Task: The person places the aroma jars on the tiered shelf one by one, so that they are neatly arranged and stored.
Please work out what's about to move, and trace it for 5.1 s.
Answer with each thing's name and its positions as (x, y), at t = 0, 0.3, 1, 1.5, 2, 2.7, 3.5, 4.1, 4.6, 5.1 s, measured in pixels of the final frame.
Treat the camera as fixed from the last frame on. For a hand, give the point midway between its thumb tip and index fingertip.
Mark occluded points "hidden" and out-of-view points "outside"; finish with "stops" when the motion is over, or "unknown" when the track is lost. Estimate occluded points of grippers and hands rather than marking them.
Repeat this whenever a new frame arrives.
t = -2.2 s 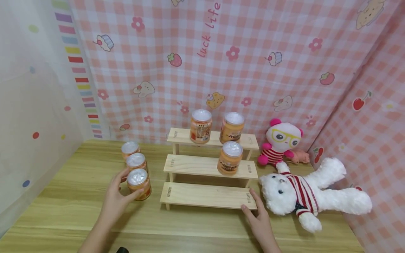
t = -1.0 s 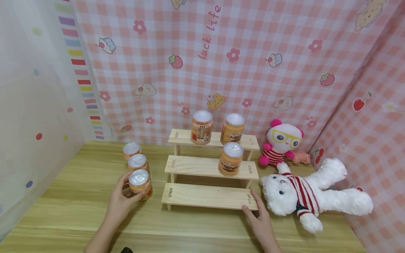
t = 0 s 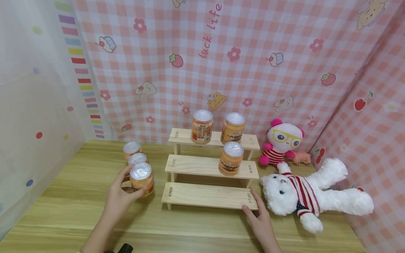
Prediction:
orange aroma jar with silver lid: (142, 179) (144, 175) (157, 165) (175, 160) (192, 158) (200, 156) stops
left hand: (143, 174) (144, 169) (157, 160) (175, 156) (191, 152) (199, 150) (198, 149) (176, 152) (151, 154) (140, 156)

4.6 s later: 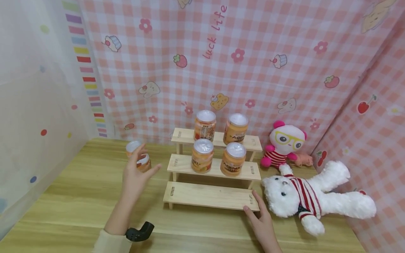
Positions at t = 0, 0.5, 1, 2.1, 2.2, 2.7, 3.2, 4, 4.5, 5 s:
orange aroma jar with silver lid: (143, 164) (143, 164) (142, 167) (141, 166) (142, 166) (141, 166) (142, 162) (148, 157) (162, 162) (183, 172)
left hand: (154, 153) (143, 155) (142, 159) (143, 162) (143, 162) (143, 161) (144, 157) (149, 153) (162, 159) (183, 167)

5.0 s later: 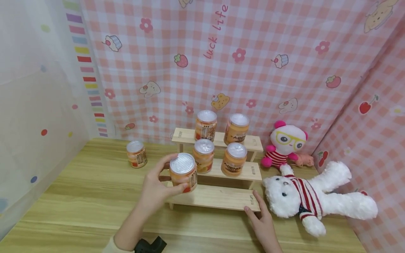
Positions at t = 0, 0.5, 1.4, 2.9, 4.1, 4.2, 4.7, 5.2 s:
orange aroma jar with silver lid: (184, 173) (206, 183) (229, 187) (232, 190) stops
left hand: (184, 168) (206, 177) (228, 183) (232, 185) (197, 160) (189, 157) (157, 145) (138, 146)

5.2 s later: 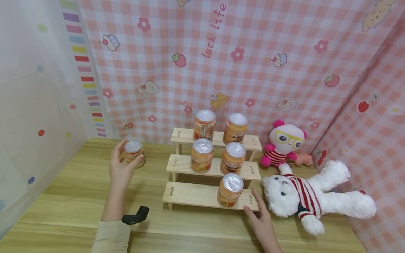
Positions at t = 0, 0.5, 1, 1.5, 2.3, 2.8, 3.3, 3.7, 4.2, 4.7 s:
orange aroma jar with silver lid: (135, 154) (135, 154) (135, 154) (135, 154) (136, 156) (145, 159) (157, 166) (173, 175) (187, 183) (196, 186)
left hand: (137, 146) (137, 149) (137, 148) (137, 149) (139, 151) (145, 155) (158, 162) (172, 170) (187, 178) (196, 180)

